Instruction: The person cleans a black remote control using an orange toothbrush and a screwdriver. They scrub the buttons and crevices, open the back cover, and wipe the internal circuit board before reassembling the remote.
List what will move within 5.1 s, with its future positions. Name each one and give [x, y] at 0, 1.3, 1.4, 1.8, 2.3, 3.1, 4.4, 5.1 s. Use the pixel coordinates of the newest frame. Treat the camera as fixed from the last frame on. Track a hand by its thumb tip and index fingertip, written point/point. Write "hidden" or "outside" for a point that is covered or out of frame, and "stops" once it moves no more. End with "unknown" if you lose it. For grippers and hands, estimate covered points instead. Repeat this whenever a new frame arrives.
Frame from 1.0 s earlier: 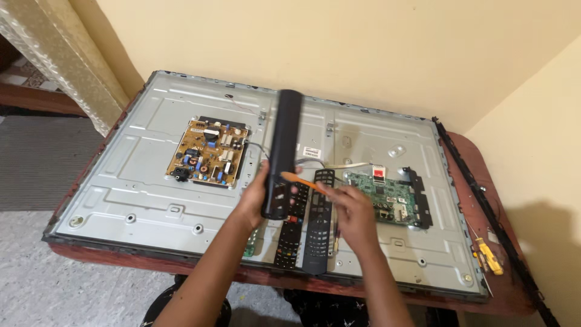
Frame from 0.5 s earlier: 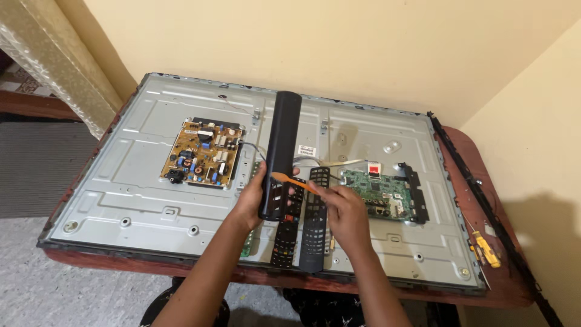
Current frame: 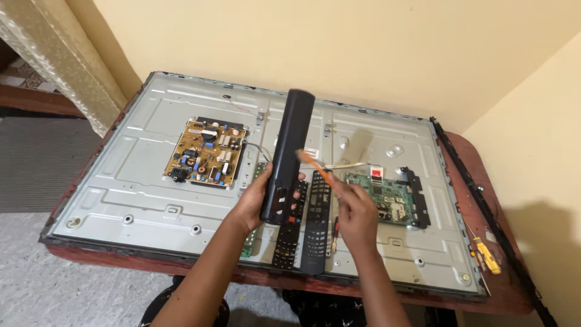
black remote control back shell: [288, 156] [282, 178] [280, 179] [294, 182] [299, 178] [301, 176] [302, 174] [299, 180]
orange toothbrush: [321, 172] [300, 195] [309, 183] [348, 161] [348, 161] [347, 163] [360, 162] [328, 168]
left hand: [269, 164]/[295, 167] [267, 174]/[293, 174] [266, 171]/[291, 176] [287, 173]/[301, 182] [291, 178]/[292, 175] [295, 180]/[293, 179] [294, 180]/[290, 174] [290, 175]/[297, 175]
right hand: [341, 196]/[330, 174] [321, 208]/[308, 192] [330, 198]/[316, 185] [358, 191]/[356, 166] [360, 188]/[361, 163] [362, 190]/[360, 166] [372, 191]/[369, 165] [342, 188]/[335, 173]

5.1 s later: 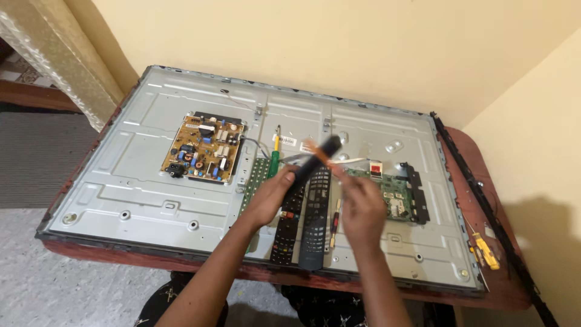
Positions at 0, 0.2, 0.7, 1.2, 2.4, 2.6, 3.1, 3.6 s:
black remote control back shell: [300, 176] [304, 182] [292, 178] [298, 182] [278, 178] [294, 192] [291, 192] [265, 176]
orange toothbrush: [330, 164] [350, 161] [331, 169] [355, 159] [300, 174] [322, 162] [323, 162] [281, 188]
left hand: [291, 172]/[298, 172] [293, 174]/[302, 173] [280, 167]/[299, 178] [286, 167]/[307, 187] [260, 155]/[288, 164] [282, 165]/[306, 175] [282, 165]/[305, 179] [246, 156]/[273, 163]
right hand: [344, 185]/[337, 170] [360, 186]/[355, 167] [346, 190]/[337, 172] [363, 189]/[361, 161] [315, 198]/[307, 174] [329, 191]/[325, 163] [328, 188]/[325, 163] [301, 213]/[281, 189]

